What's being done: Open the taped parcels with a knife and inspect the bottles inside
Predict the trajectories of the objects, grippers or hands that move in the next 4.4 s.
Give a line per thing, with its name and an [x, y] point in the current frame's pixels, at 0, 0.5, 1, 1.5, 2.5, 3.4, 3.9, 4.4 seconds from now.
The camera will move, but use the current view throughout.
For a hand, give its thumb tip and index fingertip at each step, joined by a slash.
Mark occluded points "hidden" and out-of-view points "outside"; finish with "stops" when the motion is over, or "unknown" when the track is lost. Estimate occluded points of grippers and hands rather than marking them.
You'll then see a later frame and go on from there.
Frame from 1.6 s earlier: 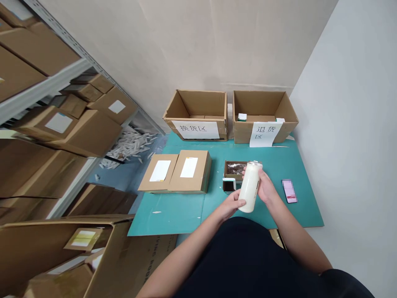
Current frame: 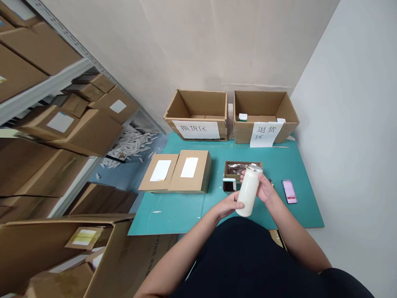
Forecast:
cream bottle: [248, 192] [248, 191] [245, 191] [242, 185] [239, 185] [238, 185] [238, 186] [234, 190]
left hand: [245, 206]/[254, 198] [244, 205]/[252, 195] [244, 205]/[246, 188] [244, 203]/[235, 185] [227, 180]/[230, 179] [225, 182]/[229, 182] stops
right hand: [258, 174]/[248, 171] [260, 172]/[248, 169] [254, 178]/[249, 167] [243, 180]/[246, 171] [240, 189]/[246, 174] [238, 192]/[240, 176] [234, 192]/[237, 178] [233, 195]/[231, 184]

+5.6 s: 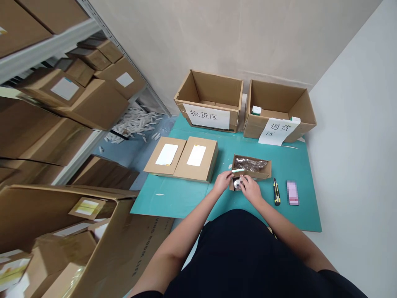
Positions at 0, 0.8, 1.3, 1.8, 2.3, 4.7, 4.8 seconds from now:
white and green product box: [237, 180] [237, 181] [239, 182] [238, 183] [239, 184] [265, 108] [264, 110]
left hand: [232, 175]/[235, 176] [232, 175]/[235, 175] [232, 181]/[235, 175] [236, 189]/[238, 182] [237, 192]/[237, 179] [266, 110]/[266, 103] [264, 112]/[264, 107]
right hand: [241, 183]/[239, 176] [242, 183]/[240, 179] [244, 182]/[241, 180] [241, 187]/[239, 183] [242, 188]/[240, 184] [266, 112]/[268, 104] [265, 114]/[267, 106]

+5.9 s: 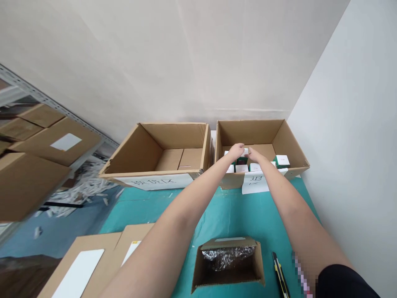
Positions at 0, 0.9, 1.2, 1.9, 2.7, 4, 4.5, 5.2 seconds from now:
open carton with bubble wrap: [228, 264] [228, 264] [228, 264] [235, 292] outside outside outside outside
left hand: [243, 150]/[246, 148] [202, 266]/[205, 245] [199, 271]/[198, 249] unknown
right hand: [244, 155]/[246, 150] [270, 272]/[264, 251] [273, 277]/[271, 252] outside/[262, 283] outside outside outside outside

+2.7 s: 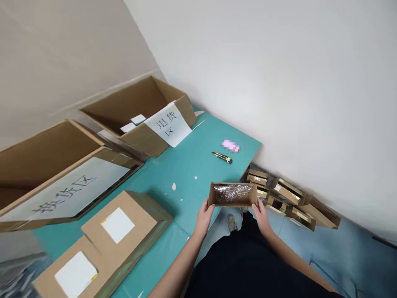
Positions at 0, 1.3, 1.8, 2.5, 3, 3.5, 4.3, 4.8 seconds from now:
open carton with bubble wrap: [233, 195] [260, 205] [251, 199] [251, 199] [251, 199] [251, 199] hidden hidden
left hand: [213, 203]/[213, 194] [248, 205]/[248, 201] [244, 204]/[239, 201] [243, 216]/[238, 212] [236, 213]/[233, 206] [230, 205]/[229, 200] [198, 213]/[200, 210] [163, 245]/[164, 242]
right hand: [252, 203]/[253, 196] [270, 215]/[271, 212] [266, 213]/[269, 211] [270, 226]/[270, 224] [276, 233]/[276, 229] [277, 232]/[277, 227] [234, 183]/[232, 179] [197, 186]/[195, 184]

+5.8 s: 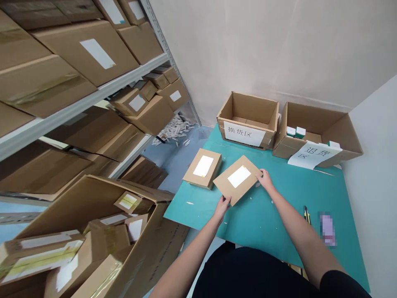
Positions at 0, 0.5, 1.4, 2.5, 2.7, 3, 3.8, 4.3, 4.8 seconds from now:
taped parcel with white label: [238, 179] [264, 205] [265, 198] [264, 220] [266, 216] [266, 206] [267, 201] [269, 200] [269, 205]
left hand: [231, 194]/[229, 193] [247, 210]/[245, 200] [244, 197]/[243, 194] [245, 204]/[247, 206] [252, 209]/[249, 197] [252, 199]/[249, 195] [247, 198]/[246, 195] [254, 196]/[251, 188] [251, 210]/[247, 194]
right hand: [255, 174]/[257, 170] [281, 222]/[285, 219] [292, 211]/[287, 207] [291, 220]/[284, 214] [288, 219]/[289, 207] [290, 208]/[287, 204] [294, 211]/[291, 205] [293, 202]/[291, 194] [298, 217]/[295, 206]

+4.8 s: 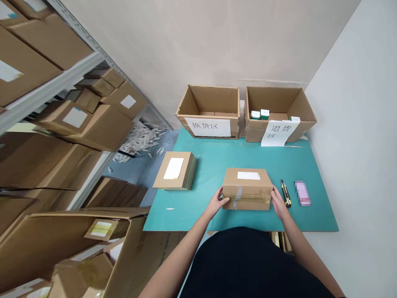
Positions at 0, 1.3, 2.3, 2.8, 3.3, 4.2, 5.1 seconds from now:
taped parcel with white label: [247, 189] [247, 184] [252, 183] [254, 180] [242, 186] [257, 194] [249, 190]
left hand: [229, 197]/[225, 184] [229, 193]/[227, 183] [228, 187]/[228, 185] [236, 189]/[235, 184] [226, 190]/[224, 180] [233, 196]/[233, 194] [228, 199]/[226, 190]
right hand: [272, 191]/[270, 183] [271, 188]/[268, 183] [260, 192]/[261, 185] [262, 187]/[264, 180] [257, 189]/[261, 177] [276, 193]/[278, 186] [264, 197]/[261, 189]

